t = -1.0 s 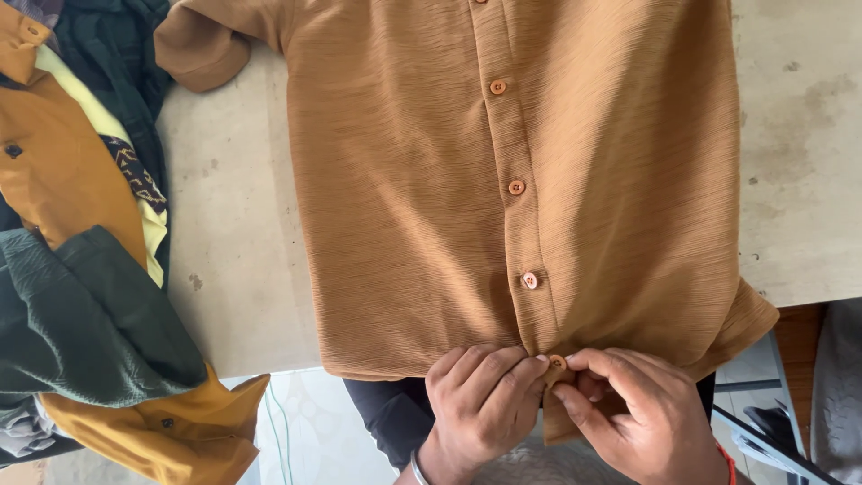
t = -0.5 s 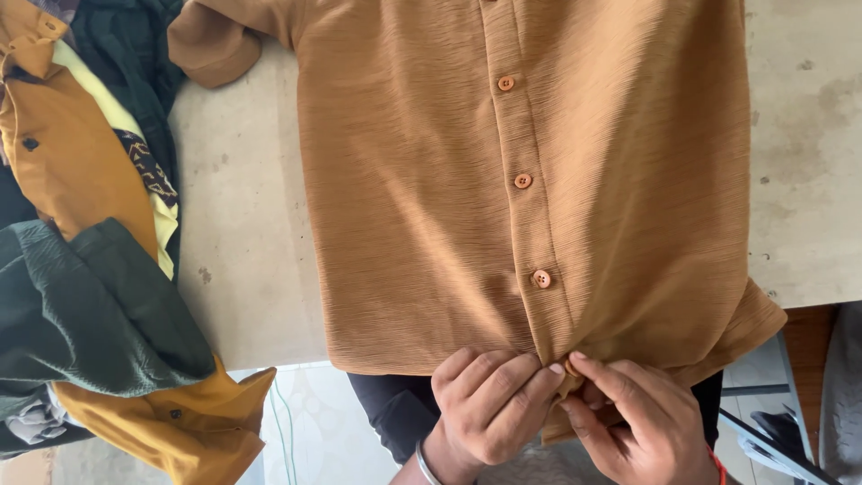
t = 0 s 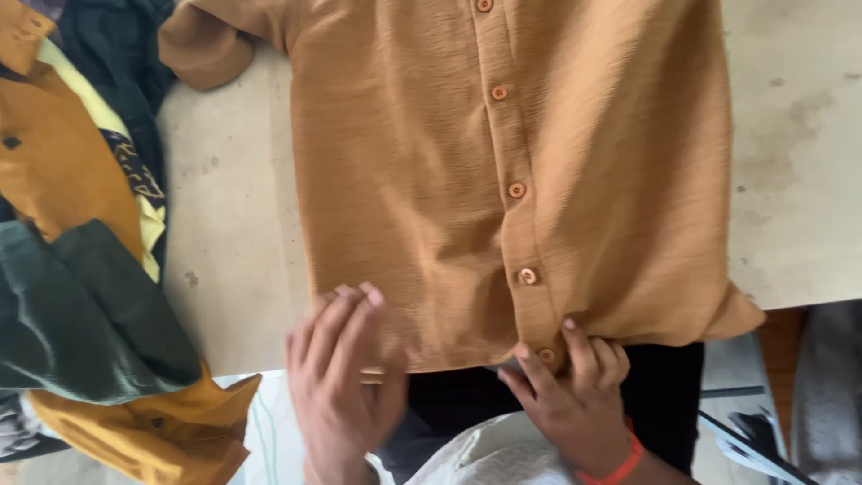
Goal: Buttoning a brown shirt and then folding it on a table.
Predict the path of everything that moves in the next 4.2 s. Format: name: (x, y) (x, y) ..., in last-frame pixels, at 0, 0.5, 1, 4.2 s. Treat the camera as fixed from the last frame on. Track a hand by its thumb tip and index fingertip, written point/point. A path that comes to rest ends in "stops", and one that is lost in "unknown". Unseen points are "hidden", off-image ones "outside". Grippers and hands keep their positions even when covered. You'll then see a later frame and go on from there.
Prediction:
brown button-up shirt: (512, 156) (524, 149) (578, 169) (529, 218)
left hand: (409, 345)/(384, 314) (437, 389)/(439, 388) (397, 345)/(330, 249) (260, 240)/(242, 235)
right hand: (497, 381)/(522, 347) (558, 357)/(551, 346) (686, 380)/(703, 363) (751, 140)/(802, 65)

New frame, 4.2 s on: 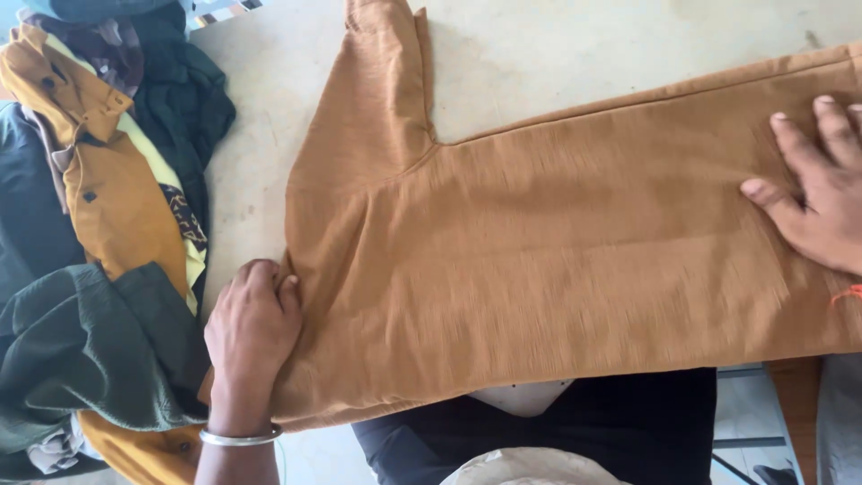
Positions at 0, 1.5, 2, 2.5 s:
brown button-up shirt: (539, 256) (538, 195) (535, 178) (525, 205)
left hand: (290, 274)/(275, 269) (284, 85)/(248, 51) (344, 244)/(316, 176) (385, 404)/(403, 361)

